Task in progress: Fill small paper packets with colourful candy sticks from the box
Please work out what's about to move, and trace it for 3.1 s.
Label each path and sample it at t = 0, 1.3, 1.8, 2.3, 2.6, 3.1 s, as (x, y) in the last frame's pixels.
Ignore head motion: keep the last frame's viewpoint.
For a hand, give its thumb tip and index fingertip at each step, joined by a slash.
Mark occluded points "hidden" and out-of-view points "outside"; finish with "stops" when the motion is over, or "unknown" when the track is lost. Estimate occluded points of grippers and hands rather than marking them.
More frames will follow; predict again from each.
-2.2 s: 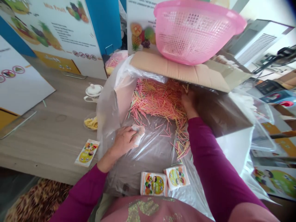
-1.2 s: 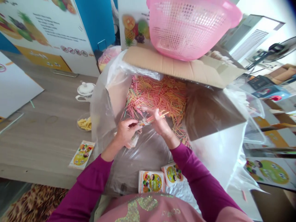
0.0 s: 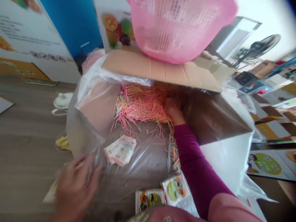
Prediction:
fruit-print paper packet: hidden hidden hidden hidden (131, 134) (140, 132)
left hand: (101, 168)/(104, 156) (131, 142)/(135, 136) (131, 140)/(132, 142) (130, 142)/(134, 140) (130, 140)/(133, 143) (140, 134)/(138, 132)
right hand: (167, 103)/(166, 103) (168, 104)/(166, 102) (159, 101)/(158, 101) (155, 97)/(158, 93) (161, 93)/(162, 93) (171, 100)/(149, 103)

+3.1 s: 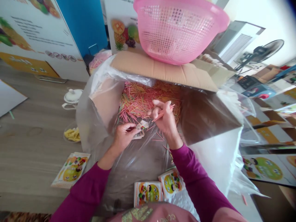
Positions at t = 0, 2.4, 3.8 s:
fruit-print paper packet: (140, 128) (90, 162) (90, 162)
left hand: (140, 129)/(138, 128) (132, 138)/(135, 137) (137, 132)/(134, 130)

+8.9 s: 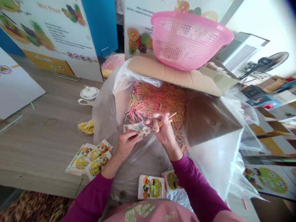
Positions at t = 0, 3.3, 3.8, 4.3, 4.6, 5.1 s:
fruit-print paper packet: (141, 132) (98, 162) stops
bunch of candy sticks: hidden hidden hidden hidden (173, 112) (163, 118)
left hand: (143, 137)/(140, 135) (135, 139)/(138, 137) (136, 138)/(139, 133) (132, 134)/(136, 137) (134, 137)/(137, 137) (135, 132)/(135, 131)

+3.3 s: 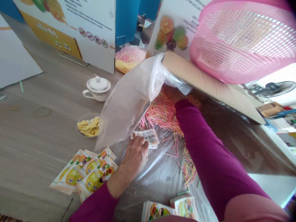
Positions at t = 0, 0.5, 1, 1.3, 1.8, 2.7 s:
fruit-print paper packet: (145, 138) (145, 138) (145, 138) (145, 135) (147, 137) (154, 142)
bunch of candy sticks: hidden hidden hidden (193, 126) (188, 135) (178, 148)
left hand: (143, 149)/(146, 147) (144, 148)/(148, 142) (141, 143)/(144, 146) (143, 147)/(145, 146) (144, 140)/(145, 140) (159, 146)/(159, 147)

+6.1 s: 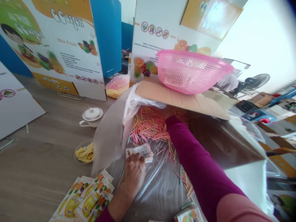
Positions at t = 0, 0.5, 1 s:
left hand: (139, 165)/(143, 160) (140, 162)/(141, 161) (140, 158)/(140, 159)

